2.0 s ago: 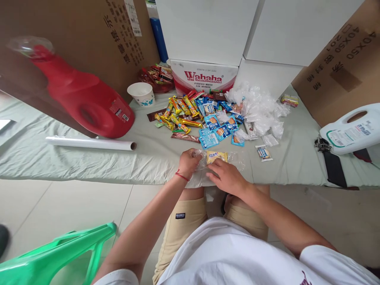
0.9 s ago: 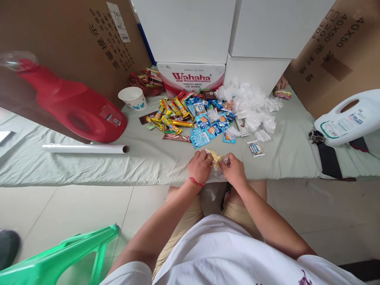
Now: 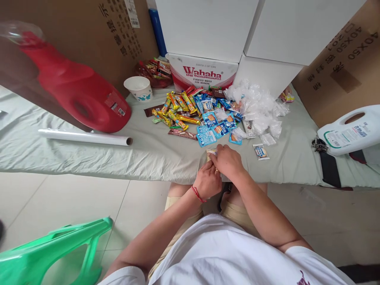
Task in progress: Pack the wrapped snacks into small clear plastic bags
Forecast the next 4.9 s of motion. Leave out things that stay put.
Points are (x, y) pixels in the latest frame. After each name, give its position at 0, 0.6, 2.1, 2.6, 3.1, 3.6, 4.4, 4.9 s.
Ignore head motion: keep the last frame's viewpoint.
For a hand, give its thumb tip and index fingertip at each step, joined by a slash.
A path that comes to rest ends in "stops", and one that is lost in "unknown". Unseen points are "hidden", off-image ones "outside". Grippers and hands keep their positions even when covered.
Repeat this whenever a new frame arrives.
yellow snack packet: (211, 155) (225, 156) hidden hidden hidden hidden hidden hidden
clear plastic wrap: (211, 157) (225, 158) hidden hidden hidden hidden hidden hidden
translucent red plastic plate: (154, 76) (154, 76) (154, 76) (155, 73) (152, 80) (199, 77) (286, 112) (313, 103)
left hand: (219, 178)/(224, 172) (225, 168)/(231, 155) (184, 140)/(187, 138) (171, 82)/(167, 80) (163, 94)/(163, 95) (172, 67)/(175, 79) (246, 117)/(250, 124) (201, 147)/(202, 145)
right hand: (210, 153)/(216, 152) (229, 154)/(225, 155) unknown

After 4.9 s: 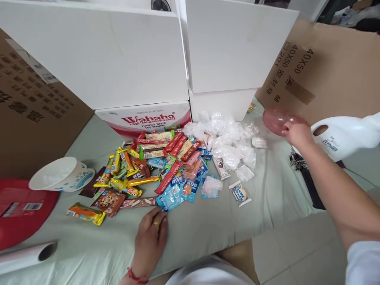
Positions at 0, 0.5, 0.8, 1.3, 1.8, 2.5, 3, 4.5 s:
translucent red plastic plate: (280, 122) (257, 102) stops
clear plastic wrap: (259, 142) (259, 142) (262, 145) (193, 201) (190, 217) (171, 217) (176, 218) (183, 239)
left hand: (165, 219)/(168, 213) (163, 222)/(167, 214) (158, 221)/(161, 217) (182, 205)/(180, 206) (169, 221)/(181, 217) (175, 233)/(175, 237) (151, 244)/(153, 245) (181, 266)/(186, 263)
right hand: (281, 131)/(284, 132) (263, 124)/(264, 121) (262, 146)/(264, 147) (199, 198)/(201, 194) (197, 211)/(200, 210) (179, 245)/(175, 243) (189, 223)/(196, 218) (189, 259)/(199, 236)

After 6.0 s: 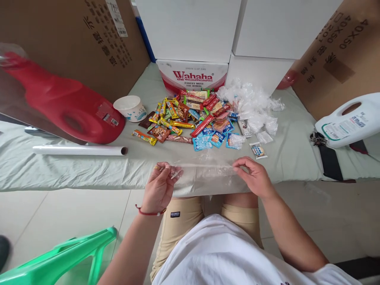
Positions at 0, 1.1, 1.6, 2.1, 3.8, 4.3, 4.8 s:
clear plastic wrap: (208, 173) (213, 173) (216, 173) (200, 175) (187, 178) (185, 173) (198, 179)
pink snack packet: (221, 125) (221, 125) (220, 124) (204, 165) (197, 165) (198, 166) (196, 168)
left hand: (175, 164)/(169, 168) (191, 168)/(195, 163) (193, 173)/(196, 160) (187, 183)/(199, 158) (176, 164)/(178, 161) (162, 155)/(158, 150) (173, 182)/(183, 178)
right hand: (232, 169)/(231, 170) (233, 146)/(236, 145) (220, 123)/(217, 121) (210, 160)/(214, 162) (194, 190)/(190, 179) (204, 190)/(198, 192) (198, 169)/(191, 159)

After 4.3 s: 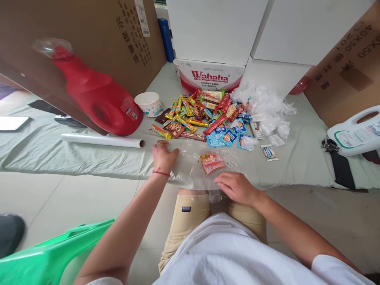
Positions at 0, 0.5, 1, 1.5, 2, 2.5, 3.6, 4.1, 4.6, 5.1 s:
clear plastic wrap: (199, 169) (211, 175) (206, 177) (209, 177) (212, 179) (214, 176) (205, 169) (207, 170) (217, 164) (216, 163)
pink snack packet: (212, 162) (209, 164) (209, 165) (209, 167) (211, 168) (213, 167) (205, 167) (201, 166) (213, 164) (213, 164)
left hand: (177, 150)/(173, 144) (187, 176)/(197, 173) (184, 167)/(179, 160) (193, 159)/(199, 158) (189, 187)/(200, 186) (199, 182)/(211, 177) (189, 161)/(190, 166) (191, 157)/(190, 161) (207, 171)/(206, 161) (205, 171)/(208, 163)
right hand: (217, 186)/(211, 187) (211, 166)/(204, 156) (213, 163)/(208, 159) (218, 158)/(215, 149) (231, 175)/(224, 170) (222, 183)/(215, 184) (215, 157)/(215, 158) (203, 171)/(197, 168) (227, 163)/(227, 155) (225, 158)/(228, 159)

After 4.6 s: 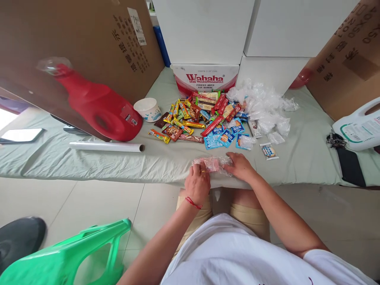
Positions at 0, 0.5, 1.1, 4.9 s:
clear plastic wrap: (215, 165) (214, 164) (200, 169) hidden
pink snack packet: (211, 165) (211, 164) (202, 165) hidden
white paper cup: (147, 109) (147, 109) (147, 109) (176, 107)
left hand: (205, 172)/(204, 161) (203, 172)/(206, 164) (190, 174)/(195, 164) (175, 123)/(180, 120)
right hand: (225, 163)/(225, 155) (223, 158)/(226, 159) (209, 162)/(206, 160) (242, 116)/(236, 107)

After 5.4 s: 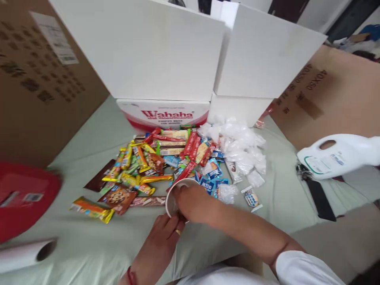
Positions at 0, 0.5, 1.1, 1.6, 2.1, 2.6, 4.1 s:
white paper cup: (180, 199) (192, 200) (278, 198) (290, 120) (286, 136) stops
folded clear plastic bag: (255, 179) (255, 179) (255, 179) (255, 179) (255, 179) (241, 189) (202, 221)
folded clear plastic bag: (227, 193) (227, 193) (227, 193) (227, 193) (227, 193) (227, 193) (271, 204)
left hand: (179, 226)/(189, 224) (183, 225)/(192, 218) (207, 239)/(212, 222) (165, 247)/(170, 237) (169, 253)/(173, 261) (187, 247)/(187, 244) (198, 235)/(199, 232)
right hand: (181, 208)/(177, 198) (240, 139)/(245, 121) (284, 206)/(281, 207) (288, 119)/(289, 113) (277, 197)/(272, 192) (248, 200)/(248, 199) (276, 211)/(279, 196)

